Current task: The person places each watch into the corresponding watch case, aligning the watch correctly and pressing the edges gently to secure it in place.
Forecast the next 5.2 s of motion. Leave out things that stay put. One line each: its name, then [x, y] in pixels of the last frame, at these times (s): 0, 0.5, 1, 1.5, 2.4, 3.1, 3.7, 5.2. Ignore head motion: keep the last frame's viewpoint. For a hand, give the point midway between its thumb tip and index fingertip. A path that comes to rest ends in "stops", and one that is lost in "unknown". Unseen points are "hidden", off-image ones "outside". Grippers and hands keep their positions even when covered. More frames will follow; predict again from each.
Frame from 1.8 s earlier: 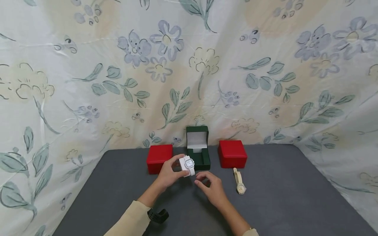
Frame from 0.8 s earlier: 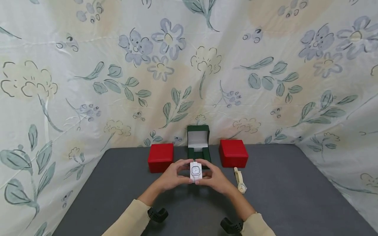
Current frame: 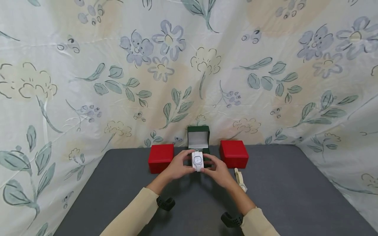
left hand: [197, 159] [198, 154] [199, 153] [199, 154] [199, 157] [189, 130] [191, 132] [192, 150]
right hand: [203, 162] [205, 157] [205, 156] [205, 156] [205, 157] [209, 159] [211, 152] [211, 153]

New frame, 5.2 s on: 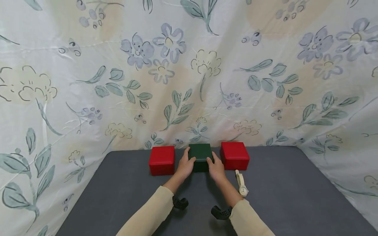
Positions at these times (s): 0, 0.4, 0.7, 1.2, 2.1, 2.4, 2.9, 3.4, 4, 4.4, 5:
left hand: [193, 152] [193, 151] [201, 147] [222, 147] [229, 156] [230, 156] [231, 149] [227, 140] [235, 157] [236, 158] [239, 155]
right hand: [212, 155] [214, 152] [222, 146] [245, 147] [245, 155] [246, 160] stops

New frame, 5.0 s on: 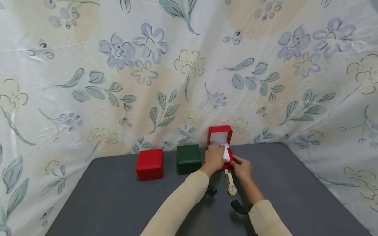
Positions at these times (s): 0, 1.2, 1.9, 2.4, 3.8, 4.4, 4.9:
white watch cushion: [226, 154] [208, 180] [202, 182] [203, 183] [210, 188] [204, 175] [199, 168]
cream wristwatch: [232, 189] [232, 189] [232, 187] [232, 188] [224, 191] [213, 174] [206, 164]
left hand: [227, 154] [211, 178] [203, 179] [204, 181] [214, 188] [207, 175] [201, 166]
right hand: [235, 159] [236, 161] [228, 180] [230, 184] [220, 177] [217, 172] [213, 176]

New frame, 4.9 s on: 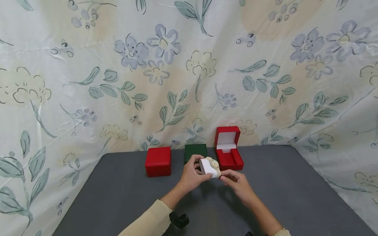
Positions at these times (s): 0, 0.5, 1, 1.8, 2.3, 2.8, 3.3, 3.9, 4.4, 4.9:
white watch cushion: [207, 168] [206, 166] [211, 171] [215, 173] [222, 166] [230, 156] stops
cream wristwatch: [214, 165] [212, 164] [216, 169] [218, 171] [224, 164] [232, 154] stops
left hand: [209, 166] [209, 166] [211, 169] [215, 171] [222, 166] [231, 155] [231, 155] [231, 156] [230, 161] [224, 145]
right hand: [221, 176] [219, 176] [219, 170] [219, 172] [228, 166] [241, 157] [241, 155] [237, 157] [233, 159] [238, 158]

